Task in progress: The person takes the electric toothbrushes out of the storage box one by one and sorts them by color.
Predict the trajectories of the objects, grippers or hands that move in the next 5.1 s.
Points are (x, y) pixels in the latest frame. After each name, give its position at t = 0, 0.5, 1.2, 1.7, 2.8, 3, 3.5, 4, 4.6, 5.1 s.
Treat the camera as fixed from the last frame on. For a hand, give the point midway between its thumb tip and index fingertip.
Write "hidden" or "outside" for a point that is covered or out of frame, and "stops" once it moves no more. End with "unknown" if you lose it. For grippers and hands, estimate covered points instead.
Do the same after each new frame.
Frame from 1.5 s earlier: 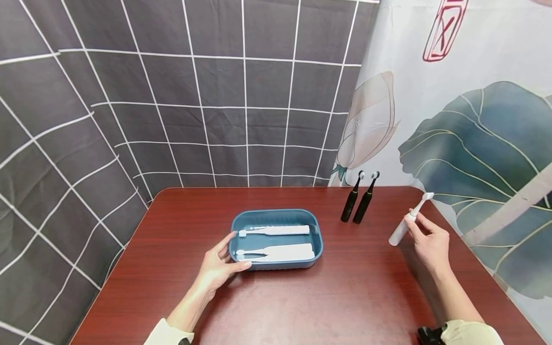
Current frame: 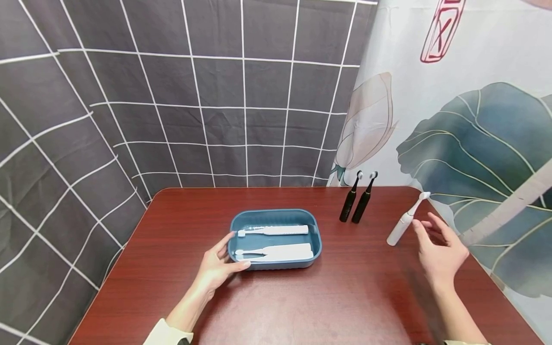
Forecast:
white electric toothbrush: (276, 230) (276, 230) (276, 230) (275, 231) (271, 219) (287, 207) (350, 209) (373, 220) (375, 226) (378, 227)
right hand: (428, 218) (364, 214) (290, 218) (270, 230) (268, 218) (284, 206) (349, 203) (376, 213) (380, 220) (384, 222)

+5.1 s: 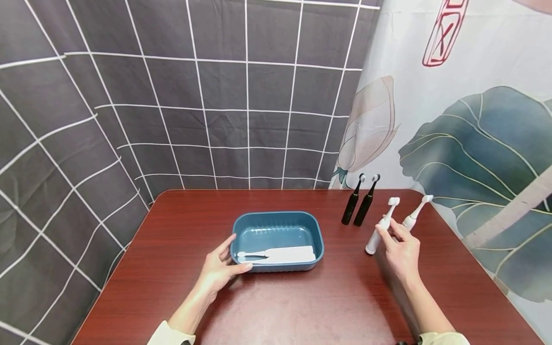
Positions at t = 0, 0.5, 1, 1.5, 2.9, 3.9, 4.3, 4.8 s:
right hand: (387, 224) (391, 223) (392, 219) (391, 218) (397, 226) (299, 220) (278, 231) (267, 241)

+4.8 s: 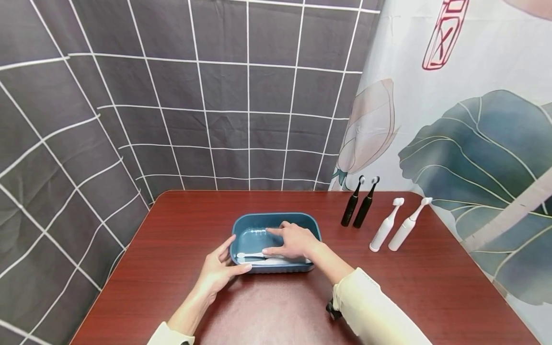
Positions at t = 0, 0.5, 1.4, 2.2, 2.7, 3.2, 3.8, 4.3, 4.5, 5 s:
white electric toothbrush: (279, 253) (278, 249) (279, 241) (296, 216) (369, 220) (423, 227) (440, 231) (422, 241) (418, 243) (415, 244)
right hand: (267, 242) (267, 247) (273, 243) (293, 216) (369, 219) (430, 221) (450, 225) (432, 234) (427, 237) (423, 240)

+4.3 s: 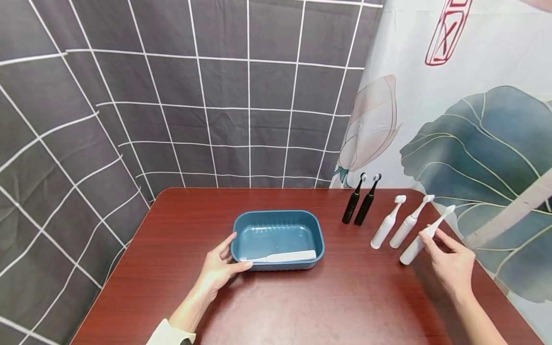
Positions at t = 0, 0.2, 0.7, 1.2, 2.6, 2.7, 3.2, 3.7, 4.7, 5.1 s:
white electric toothbrush: (282, 257) (282, 257) (282, 257) (282, 257) (282, 257) (282, 257) (282, 257) (279, 252) (282, 243) (282, 236)
right hand: (434, 232) (429, 235) (424, 238) (424, 238) (338, 228) (320, 228) (279, 239) (272, 251) (275, 244) (275, 237)

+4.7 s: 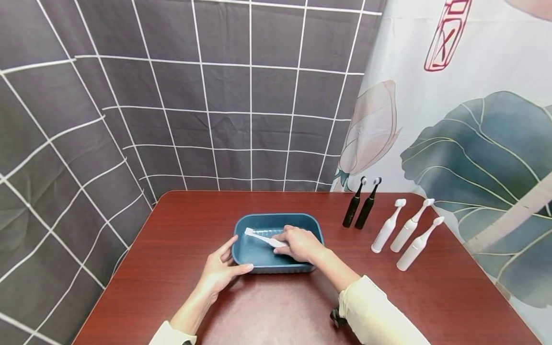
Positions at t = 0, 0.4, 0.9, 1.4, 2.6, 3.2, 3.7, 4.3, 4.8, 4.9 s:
white electric toothbrush: (283, 245) (282, 239) (292, 227) (321, 225) (358, 229) (377, 238) (386, 245) (392, 247) stops
right hand: (275, 247) (276, 240) (289, 229) (317, 226) (357, 231) (376, 240) (387, 243) (394, 244) stops

